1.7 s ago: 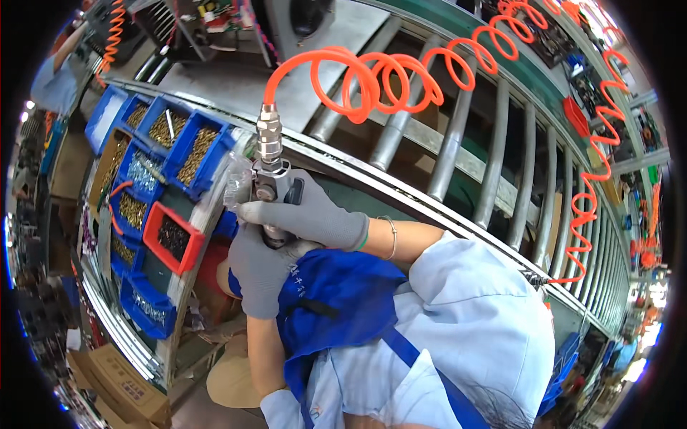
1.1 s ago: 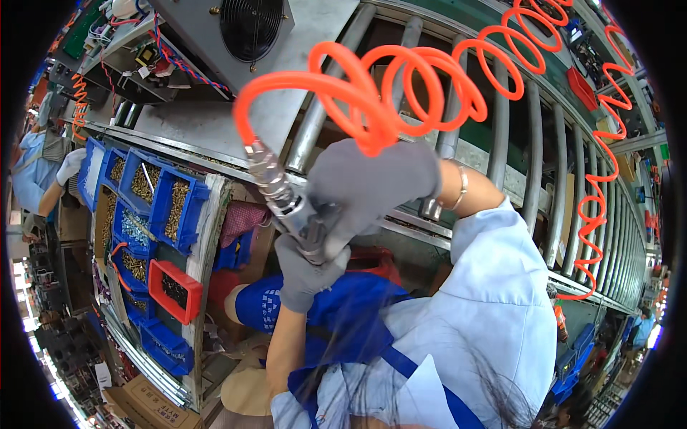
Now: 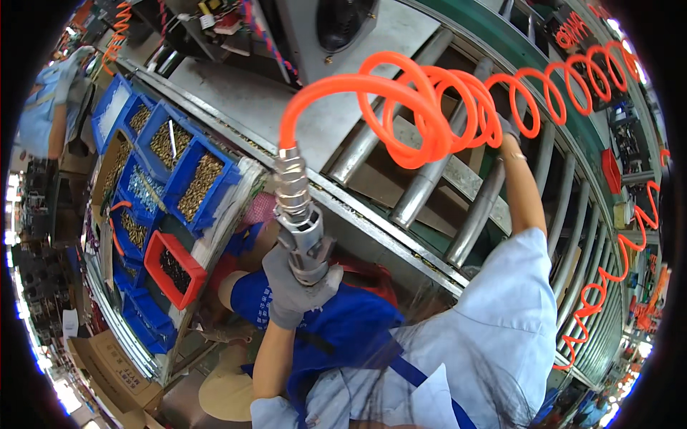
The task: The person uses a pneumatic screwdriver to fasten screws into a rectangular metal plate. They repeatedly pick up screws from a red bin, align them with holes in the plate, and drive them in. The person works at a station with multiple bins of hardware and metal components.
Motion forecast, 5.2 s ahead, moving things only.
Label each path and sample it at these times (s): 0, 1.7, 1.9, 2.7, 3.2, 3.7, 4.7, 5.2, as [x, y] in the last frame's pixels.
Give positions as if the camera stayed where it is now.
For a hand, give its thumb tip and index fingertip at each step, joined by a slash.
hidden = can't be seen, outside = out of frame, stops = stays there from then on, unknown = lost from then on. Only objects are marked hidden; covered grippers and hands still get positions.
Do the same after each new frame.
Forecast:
pneumatic screwdriver with orange coiled hose: [304, 241] [157, 296] [154, 286] [160, 278] [156, 289] [179, 317] [119, 319] [117, 227]
rectangular metal plate with holes: hidden [83, 241] [87, 230] [70, 233] [102, 278] [155, 280] [155, 286] [155, 286]
left hand: [333, 275]/[312, 239] [87, 252]/[84, 255] [88, 247]/[85, 244] [73, 243]/[74, 246] [100, 303]/[104, 313] [165, 304]/[181, 298] [163, 291]/[179, 282] [168, 253]/[163, 241]
right hand: [475, 123]/[479, 128] [152, 301]/[154, 277] [150, 286]/[153, 271] [157, 267]/[160, 272] [162, 306]/[152, 277] [187, 331]/[164, 282] [121, 317]/[86, 285] [100, 223]/[92, 210]

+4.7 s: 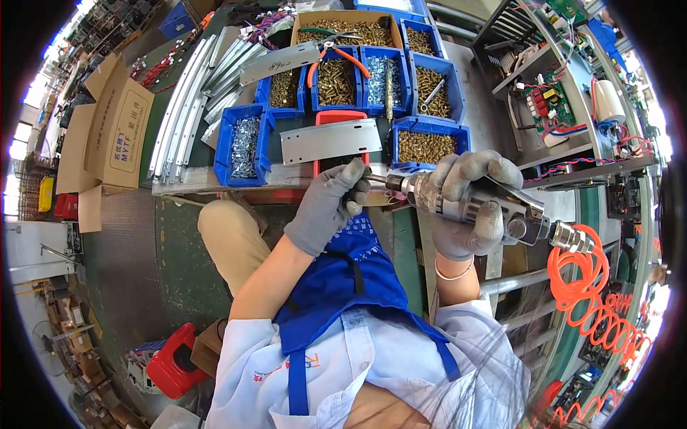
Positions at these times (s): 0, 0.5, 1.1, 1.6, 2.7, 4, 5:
pneumatic screwdriver with orange coiled hose: [478, 206] [469, 132] [425, 83] [411, 77] [472, 148] [457, 124] [419, 102]
left hand: [352, 163]/[363, 173] [368, 142]/[372, 130] [354, 126]/[350, 116] [357, 131]/[353, 127] [346, 132]/[364, 127] [367, 141]/[374, 135] [367, 145]/[369, 140]
right hand: [493, 215]/[499, 160] [460, 105]/[460, 87] [400, 71]/[400, 60] [383, 68]/[383, 65] [469, 138]/[470, 92] [447, 100]/[448, 83] [385, 102]/[384, 85]

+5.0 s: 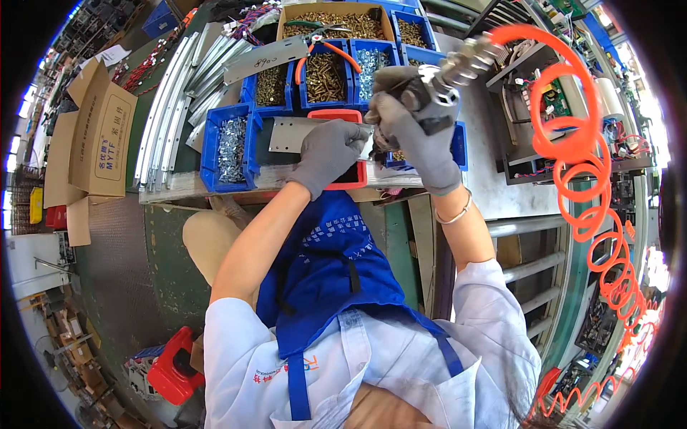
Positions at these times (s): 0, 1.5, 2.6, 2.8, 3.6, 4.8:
pneumatic screwdriver with orange coiled hose: [419, 102] [485, 202] [412, 173] [413, 171] [428, 161] [319, 70]
rectangular metal plate with holes: [320, 138] [343, 137] [343, 137] [343, 137] [343, 137] [334, 139]
left hand: [360, 144]/[362, 138] [276, 163]/[284, 147] [310, 189]/[321, 171] [303, 180]/[314, 164] [309, 168]/[321, 168] [317, 150]/[320, 148]
right hand: [382, 102]/[381, 84] [490, 198]/[480, 155] [427, 169]/[426, 118] [442, 166]/[423, 113] [462, 148]/[439, 104] [288, 65]/[286, 61]

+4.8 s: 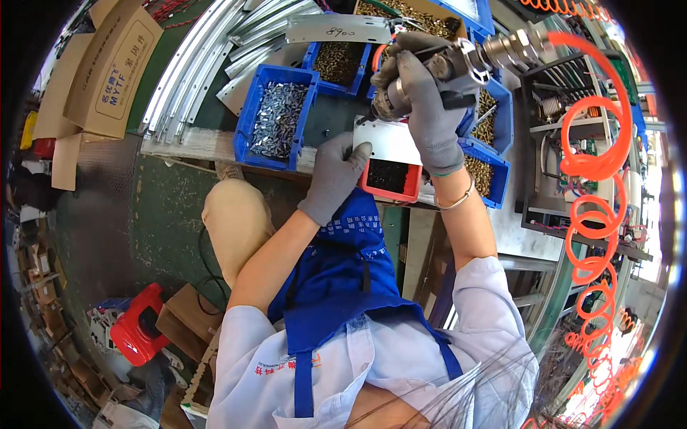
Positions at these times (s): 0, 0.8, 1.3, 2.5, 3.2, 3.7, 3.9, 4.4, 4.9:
pneumatic screwdriver with orange coiled hose: [432, 75] [496, 188] [495, 225] [465, 115] [412, 97] [549, 280] [521, 289] [502, 277] [497, 275]
rectangular metal plate with holes: [395, 143] [401, 143] [401, 143] [397, 140] [398, 137] [385, 60] [333, 22] stops
left hand: [369, 146]/[370, 143] [317, 189]/[327, 168] [356, 196]/[357, 189] [347, 117]/[344, 98] [364, 116]/[357, 108] [330, 44]/[329, 37] [288, 11]/[286, 11] [212, 39]/[206, 38] [227, 90]/[216, 92]
right hand: [398, 54]/[395, 48] [496, 169]/[487, 127] [507, 219]/[495, 169] [464, 86]/[459, 76] [355, 112]/[357, 90] [517, 270]/[558, 227] [517, 302]/[526, 252] [513, 282]/[513, 241] [509, 283]/[507, 235]

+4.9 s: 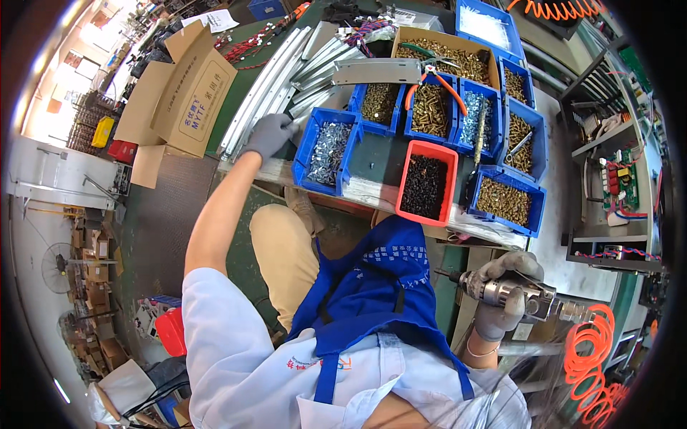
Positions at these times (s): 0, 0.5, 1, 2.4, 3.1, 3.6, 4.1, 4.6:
pneumatic screwdriver with orange coiled hose: [510, 294] [509, 312] [517, 319] [515, 317] [540, 305] [546, 266] [549, 213] [537, 171]
rectangular metal plate with holes: [297, 121] [292, 110] [275, 96] [432, 194] [432, 194] [432, 194] [432, 194] [425, 190]
left hand: [293, 127]/[285, 128] [261, 111]/[261, 107] [235, 83]/[240, 78] [325, 142]/[330, 137] [392, 165]/[406, 161] [436, 188]/[447, 195] [458, 195]/[459, 188] [453, 200]/[452, 194]
right hand: [519, 301]/[525, 254] [519, 314]/[524, 273] [525, 324]/[529, 281] [529, 321]/[535, 281] [552, 323]/[575, 268] [569, 276]/[584, 231] [555, 188]/[560, 170] [520, 150]/[523, 140]

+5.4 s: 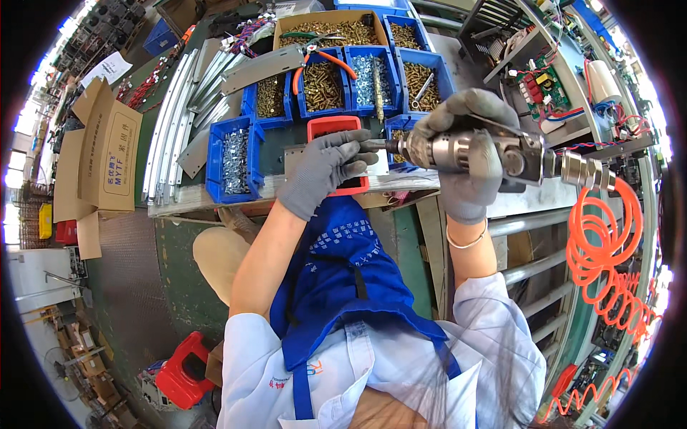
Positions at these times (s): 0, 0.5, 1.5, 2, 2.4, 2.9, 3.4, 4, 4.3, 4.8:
pneumatic screwdriver with orange coiled hose: [478, 153] [479, 165] [451, 128] [430, 118] [457, 175] [447, 173] [445, 168] [413, 130] [397, 127] [322, 100]
left hand: [353, 142]/[367, 134] [354, 137]/[366, 148] [367, 160]/[373, 150] [369, 158]/[374, 150] [331, 154]/[348, 150] [329, 151]/[340, 152] [323, 161]/[338, 160] [337, 168]/[338, 155] [294, 174]/[285, 166] [308, 173]/[311, 166]
right hand: [472, 130]/[474, 95] [484, 148]/[488, 110] [421, 116]/[423, 99] [398, 118]/[397, 95] [469, 164]/[466, 111] [454, 165]/[450, 113] [459, 157]/[447, 106] [406, 110]/[405, 91] [386, 108]/[382, 89] [291, 95]/[290, 80]

